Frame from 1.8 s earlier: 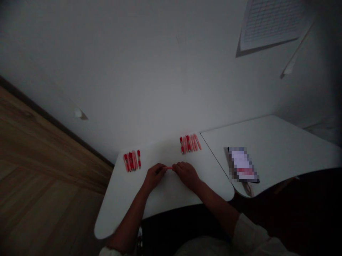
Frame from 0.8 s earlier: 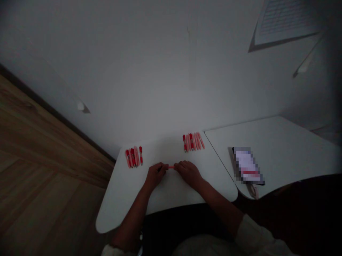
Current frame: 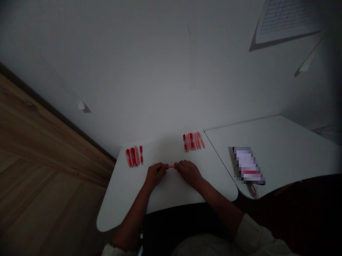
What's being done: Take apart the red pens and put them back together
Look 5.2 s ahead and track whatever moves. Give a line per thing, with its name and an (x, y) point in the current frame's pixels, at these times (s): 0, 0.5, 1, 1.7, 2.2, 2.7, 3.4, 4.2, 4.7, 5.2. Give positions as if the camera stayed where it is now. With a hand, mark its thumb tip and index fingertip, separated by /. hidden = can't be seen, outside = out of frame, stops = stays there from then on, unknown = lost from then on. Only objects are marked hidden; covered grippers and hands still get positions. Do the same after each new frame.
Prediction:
translucent red pen front section: (168, 166) (168, 165) (167, 164) (162, 163) (156, 160) (154, 158) stops
left hand: (166, 166)/(168, 168) (166, 167)/(166, 165) (163, 165)/(163, 162) (159, 163)/(159, 162) (153, 162)/(153, 160) (154, 161)/(153, 162) (155, 161)/(153, 160) (168, 167)/(168, 161) (167, 166)/(168, 166) (160, 160)/(162, 159)

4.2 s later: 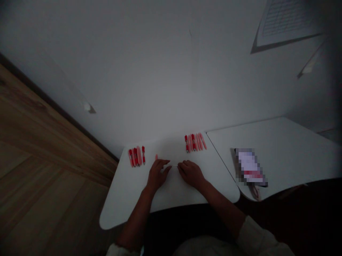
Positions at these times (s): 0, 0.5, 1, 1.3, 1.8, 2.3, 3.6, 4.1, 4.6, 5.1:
red pen barrel: hidden hidden hidden hidden hidden hidden (183, 161) (183, 159) (183, 161) (179, 166)
thin white ink refill: (173, 166) (174, 166) (173, 164) (173, 164) (173, 164) (173, 164) (168, 157) stops
left hand: (170, 167)/(170, 162) (169, 166)/(170, 166) (162, 160)/(164, 159) (164, 162)/(165, 160) (164, 162)/(165, 159) (166, 164)/(165, 157) (163, 164)/(163, 163) (165, 165)/(164, 165) (169, 164)/(168, 160) (173, 165)/(173, 163)
right hand: (180, 168)/(179, 168) (180, 168)/(179, 168) (181, 166)/(180, 167) (180, 166)/(180, 167) (180, 166)/(180, 167) (180, 167)/(180, 167) (184, 162)/(183, 160) (185, 162)/(181, 157) (184, 162)/(182, 160) (180, 166)/(179, 162)

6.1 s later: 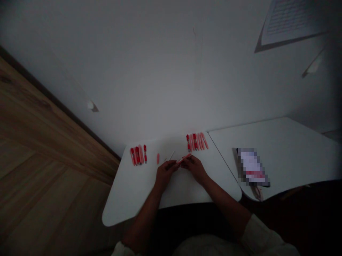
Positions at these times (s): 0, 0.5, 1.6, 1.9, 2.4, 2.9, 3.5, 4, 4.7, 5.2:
small red pen click button: hidden hidden (178, 165) (177, 165) hidden hidden (174, 164) (174, 164) (174, 163) (170, 162)
left hand: (177, 166)/(177, 162) (178, 166)/(179, 164) (177, 165)/(177, 164) (177, 165)/(177, 164) (175, 165)/(175, 164) (176, 166)/(176, 163) (148, 166)/(154, 176) (144, 176)/(147, 186) (175, 164)/(174, 164) (169, 165)/(169, 163)
right hand: (185, 159)/(184, 159) (186, 158)/(185, 160) (182, 163)/(180, 159) (182, 163)/(180, 162) (183, 164)/(182, 164) (182, 166)/(182, 165) (202, 155)/(201, 166) (203, 156)/(201, 167) (201, 155)/(200, 166) (183, 162)/(183, 160)

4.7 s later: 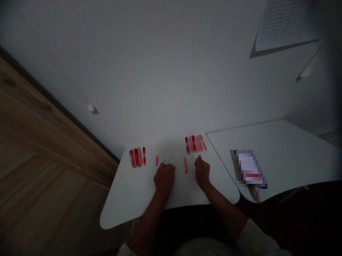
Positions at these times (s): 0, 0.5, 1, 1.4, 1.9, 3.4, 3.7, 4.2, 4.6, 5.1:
left hand: (174, 166)/(172, 166) (168, 166)/(168, 165) (166, 168)/(165, 166) (168, 171)/(170, 167) (170, 172)/(174, 169) (171, 174)/(174, 171) (172, 174)/(175, 171) (167, 170)/(168, 167) stops
right hand: (199, 157)/(198, 168) (181, 164)/(181, 162) (181, 165)/(179, 166) (180, 167)/(177, 165) (179, 168)/(176, 167) (178, 171)/(175, 171) (178, 171)/(175, 170) (184, 163)/(186, 157) (184, 162)/(183, 159) (181, 163)/(180, 162)

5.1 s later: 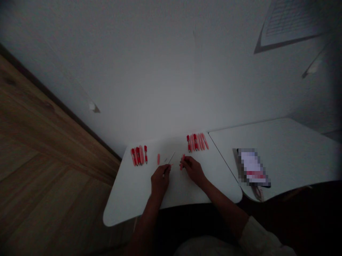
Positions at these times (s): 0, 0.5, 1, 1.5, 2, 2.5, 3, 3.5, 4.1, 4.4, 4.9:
red pen barrel: (182, 161) (182, 161) (181, 162) (181, 163) (179, 165) (177, 166) (178, 166) (184, 159) (184, 160) (185, 160) (182, 161)
left hand: (170, 169)/(170, 166) (171, 170)/(173, 167) (172, 170)/(174, 167) (172, 171)/(174, 167) (170, 170)/(171, 165) (171, 171)/(173, 164) (172, 172)/(175, 165) (164, 167)/(164, 161) (168, 164)/(169, 165) (166, 164)/(167, 162) (158, 163)/(158, 162)
right hand: (183, 161)/(182, 161) (186, 159)/(187, 159) (184, 162)/(185, 161) (182, 163)/(184, 162) (180, 167)/(182, 165) (179, 170)/(176, 165) (178, 170)/(175, 166) (185, 162)/(183, 160) (184, 162)/(183, 160) (185, 162)/(183, 160) (183, 163)/(181, 162)

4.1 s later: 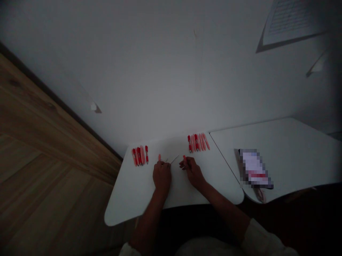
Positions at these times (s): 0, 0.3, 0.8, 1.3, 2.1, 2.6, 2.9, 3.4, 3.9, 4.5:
red pen barrel: (185, 160) (185, 160) (183, 162) (179, 164) (176, 167) (177, 167) (176, 167) (176, 168) (180, 164) (180, 164)
thin white ink refill: (173, 160) (172, 158) (169, 161) (168, 163) (169, 166) (170, 166) (170, 167) (173, 167) hidden hidden
left hand: (169, 165)/(170, 165) (167, 164)/(168, 162) (159, 163)/(159, 162) (157, 163)/(157, 163) (165, 165)/(165, 164) (166, 166)/(167, 165) (167, 166)/(168, 165) (172, 168)/(172, 168) (166, 162)/(165, 160) (167, 162)/(167, 162)
right hand: (185, 163)/(184, 161) (186, 163)/(184, 160) (184, 164)/(182, 163) (182, 167)/(178, 165) (179, 171)/(178, 167) (179, 170)/(178, 167) (179, 171)/(177, 168) (178, 171)/(174, 167) (182, 166)/(179, 164) (181, 166)/(179, 164)

